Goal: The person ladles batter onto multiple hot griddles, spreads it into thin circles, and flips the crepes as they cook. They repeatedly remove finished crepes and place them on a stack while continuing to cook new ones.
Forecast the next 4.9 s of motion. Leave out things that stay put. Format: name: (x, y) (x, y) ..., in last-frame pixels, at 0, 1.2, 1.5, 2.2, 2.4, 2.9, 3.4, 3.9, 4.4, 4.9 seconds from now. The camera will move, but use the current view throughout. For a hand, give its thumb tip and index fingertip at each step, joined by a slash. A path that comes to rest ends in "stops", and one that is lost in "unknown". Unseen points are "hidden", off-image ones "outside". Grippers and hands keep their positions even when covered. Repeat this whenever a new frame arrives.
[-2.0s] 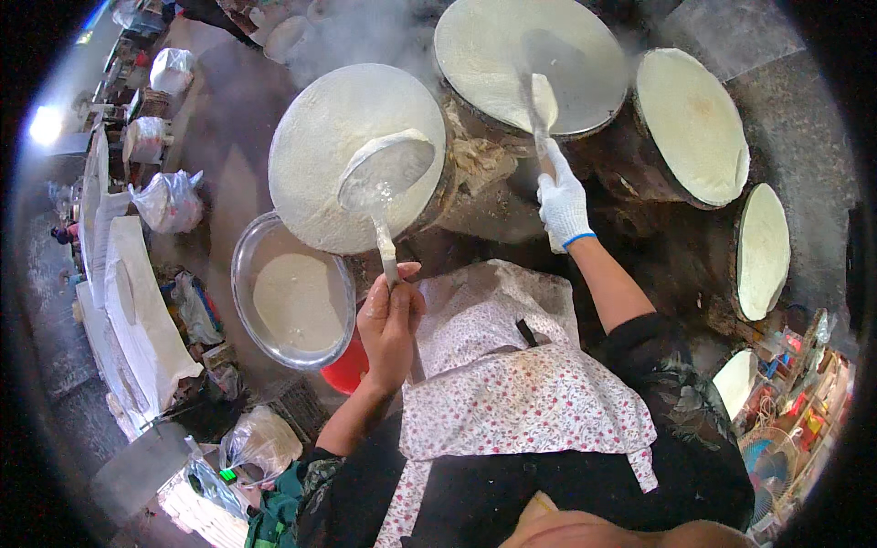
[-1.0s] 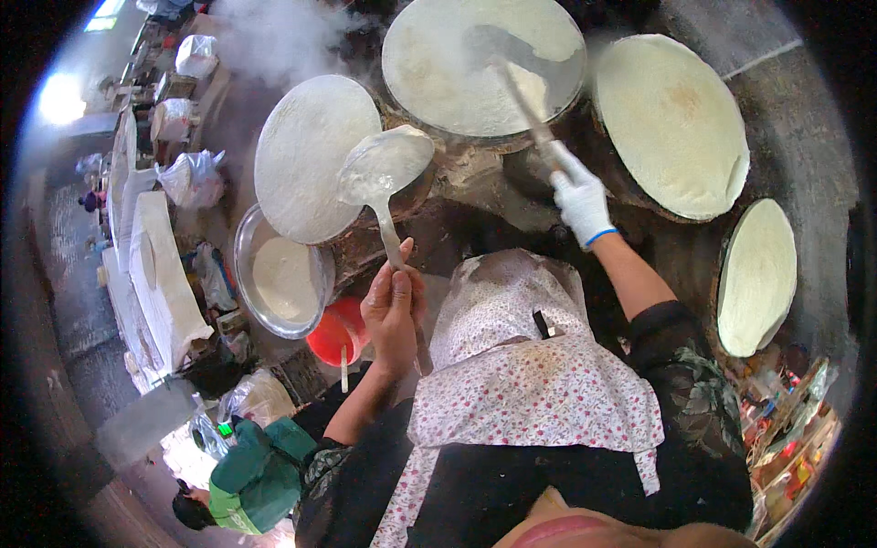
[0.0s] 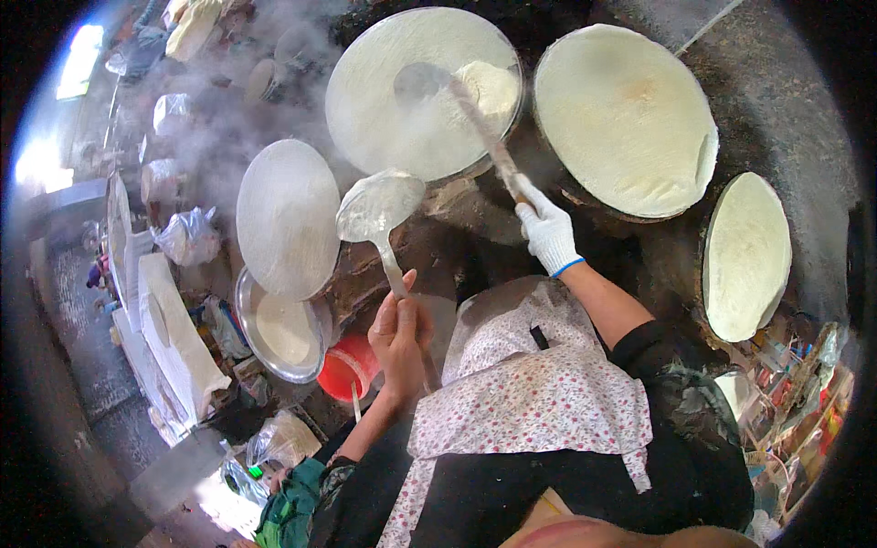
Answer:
metal ladle with wooden handle: (382, 244) (361, 258) (357, 258) (354, 273) (317, 173) (375, 183) (314, 211) (294, 260) (316, 254) (485, 215)
long narrow spreading spatula: (486, 134) (520, 115) (467, 93) (495, 112) (452, 127) (471, 153) (533, 144) (489, 147) (425, 179) (597, 142)
left hand: (405, 293)/(408, 272) (374, 309)/(382, 286) (370, 308)/(376, 287) (366, 309)/(373, 294) (330, 213)/(344, 200) (383, 193)/(387, 188) (310, 219)/(311, 228) (289, 281)/(305, 257) (307, 278)/(334, 253) (457, 253)/(495, 217)
right hand: (514, 192)/(511, 168) (502, 138)/(512, 119) (489, 146)/(498, 123) (500, 136)/(505, 119) (488, 153)/(489, 134) (489, 179)/(494, 157) (530, 154)/(527, 132) (476, 192)/(487, 170) (447, 216)/(447, 191) (608, 226)/(619, 190)

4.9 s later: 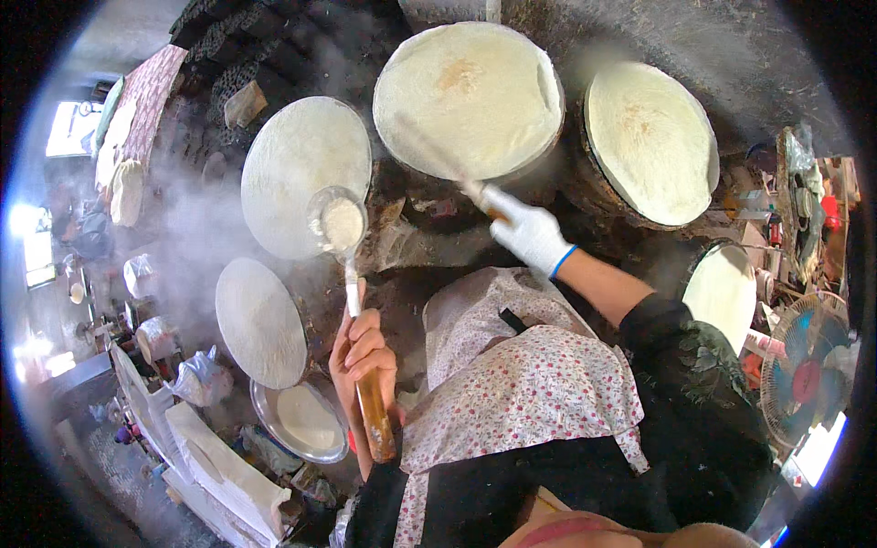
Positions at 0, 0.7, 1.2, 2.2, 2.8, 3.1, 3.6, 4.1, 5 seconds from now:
metal ladle with wooden handle: (352, 284) (374, 270) (320, 289) (533, 105) (527, 105) (544, 110) (395, 173) (564, 231) (549, 321)
long narrow spreading spatula: (445, 162) (527, 29) (595, 58) (677, 109) (679, 107) (718, 105) (815, 198) (742, 305) (703, 361)
thin round crepe with browned spot: (467, 100) (469, 100) (416, 102) (609, 122) (606, 123) (651, 100) (702, 179) (755, 350) (735, 380)
left hand: (344, 319)/(362, 281) (365, 315)/(378, 280) (315, 329)/(327, 302) (529, 122)/(534, 120) (526, 122)/(528, 120) (538, 128)/(541, 124) (375, 191)/(397, 183) (538, 258)/(558, 244) (524, 348)/(545, 333)
right hand: (494, 225)/(486, 189) (537, 54)/(561, 36) outside (672, 142)/(673, 144) (669, 125)/(671, 136) (702, 114)/(701, 114) (791, 207)/(788, 207) (748, 358)/(748, 357) (700, 404)/(708, 402)

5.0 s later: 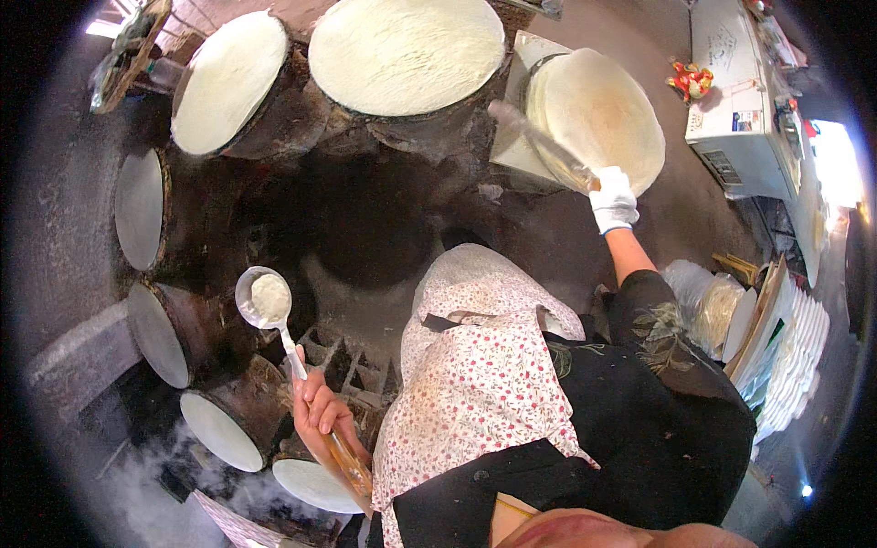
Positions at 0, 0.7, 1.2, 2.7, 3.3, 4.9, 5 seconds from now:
metal ladle with wooden handle: (288, 342) (303, 448) (358, 522) (359, 490) outside (80, 287) (84, 269)
long narrow spreading spatula: (545, 145) (439, 251) (333, 505) (350, 498) outside (123, 175) (125, 170)
left hand: (293, 388)/(298, 354) (316, 471)/(309, 444) (363, 520)/(354, 519) (362, 491)/(357, 489) outside (88, 309)/(86, 290) (91, 289)/(90, 271)
right hand: (593, 180)/(598, 171) (493, 272)/(481, 248) (365, 491)/(346, 488) (360, 491)/(350, 486) outside (174, 224)/(167, 194) (174, 217)/(167, 188)

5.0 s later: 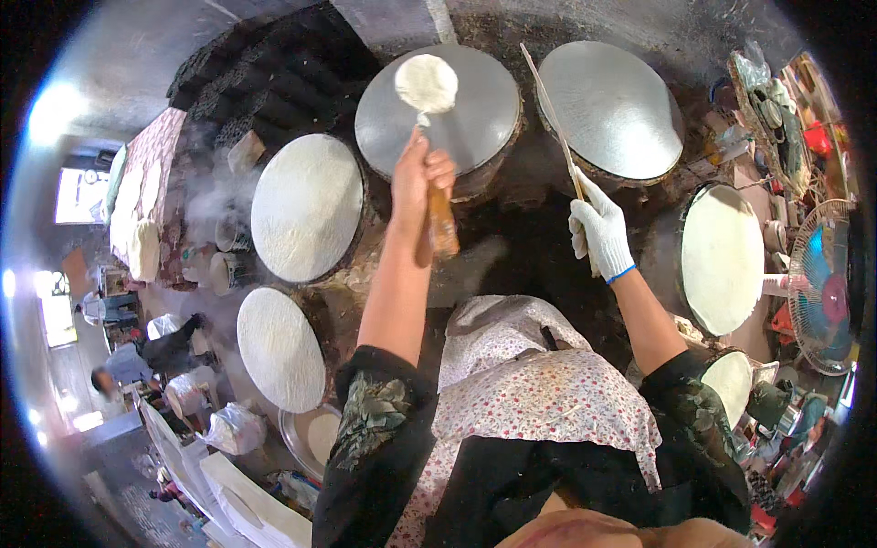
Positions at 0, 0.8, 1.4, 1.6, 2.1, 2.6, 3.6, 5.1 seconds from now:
metal ladle with wooden handle: (422, 123) (438, 73) (352, 143) (325, 149) (316, 168) (327, 176) (351, 217) (372, 198)
long narrow spreading spatula: (555, 123) (507, 134) (461, 106) (475, 108) (458, 94) (487, 91) (415, 129) (435, 141)
left hand: (417, 147)/(420, 129) (433, 100)/(432, 76) (351, 172)/(359, 153) (333, 182)/(348, 168) (321, 198)/(339, 188) (336, 208)/(350, 196) (380, 234)/(389, 221) (393, 230)/(374, 210)
right hand: (573, 214)/(572, 180) (497, 195)/(513, 180) (467, 151)/(478, 136) (474, 147)/(484, 135) (476, 135)/(486, 123) (479, 131)/(487, 117) (468, 132)/(455, 122) (489, 138)/(472, 131)

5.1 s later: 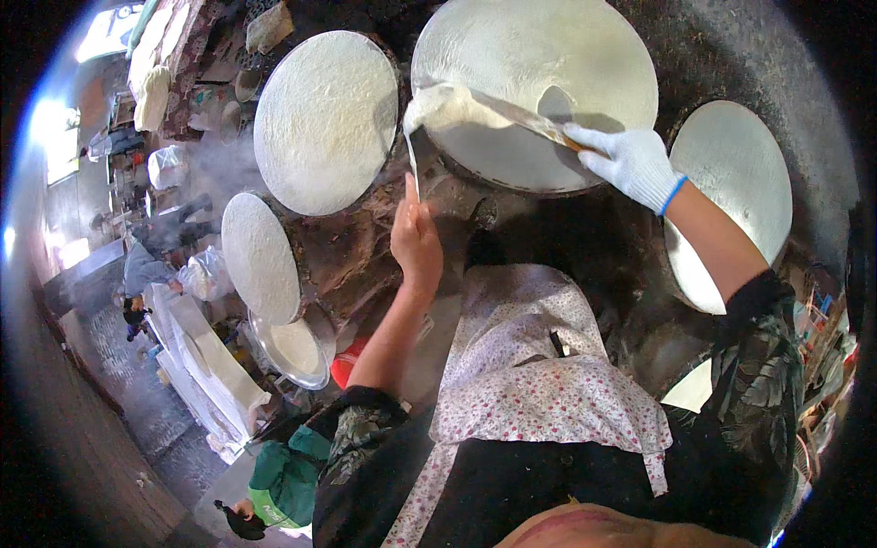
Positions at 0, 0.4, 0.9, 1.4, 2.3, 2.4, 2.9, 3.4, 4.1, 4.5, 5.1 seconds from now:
metal ladle with wooden handle: (412, 158) (259, 152) (227, 176) (291, 167) (344, 148) (353, 145) (381, 136) (384, 126) (456, 140) (359, 139) (555, 74)
long narrow spreading spatula: (523, 119) (571, 75) (493, 130) (536, 140) (516, 108) (432, 136) (548, 127) (610, 84) (530, 138) (572, 152) (569, 99)
left hand: (423, 208)/(410, 176) (302, 203)/(295, 154) (251, 211)/(244, 171) (296, 214)/(305, 193) (349, 205)/(354, 167) (355, 209)/(361, 169) (375, 206)/(382, 161) (376, 174)/(388, 133) (455, 153)/(462, 144) (331, 171)/(366, 153) (497, 77)/(529, 88)
right hand: (588, 158)/(574, 133) (583, 195)/(594, 147) (471, 169)/(485, 130) (508, 173)/(527, 143) (502, 179)/(508, 142) (477, 207)/(470, 166) (534, 202)/(551, 183) (573, 141)/(585, 129) (534, 196)/(548, 180) (546, 223)/(564, 200) (536, 173)/(550, 143)

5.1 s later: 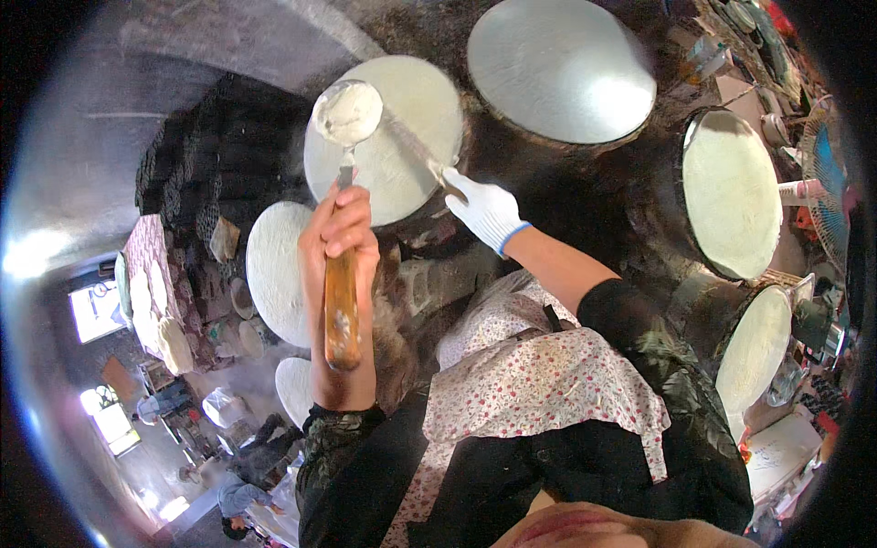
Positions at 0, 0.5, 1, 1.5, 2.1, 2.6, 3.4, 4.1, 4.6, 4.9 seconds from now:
metal ladle with wooden handle: (347, 167) (543, 61) (592, 70) (449, 18) (448, 87) (427, 86) (463, 111) (472, 126) (471, 148) (472, 160)
long narrow spreading spatula: (418, 151) (621, 125) (635, 141) (618, 102) (581, 55) (612, 64) (556, 39) (539, 36) (520, 66) (513, 62)
left hand: (327, 196)/(342, 186) (529, 64)/(545, 68) (583, 93)/(585, 68) (461, 50)/(453, 30) (446, 135)/(442, 108) (432, 134)/(426, 107) (471, 154)/(454, 127) (490, 171)/(470, 141) (495, 192)/(472, 164) (495, 203)/(471, 174)
right hand: (446, 212)/(438, 186) (625, 197)/(632, 165) (614, 210)/(629, 193) (594, 130)/(606, 119) (583, 112)/(589, 104) (586, 100)/(591, 100) (580, 87)/(578, 82) (578, 77)/(574, 71) (574, 94)/(565, 92) (574, 100)/(565, 93)

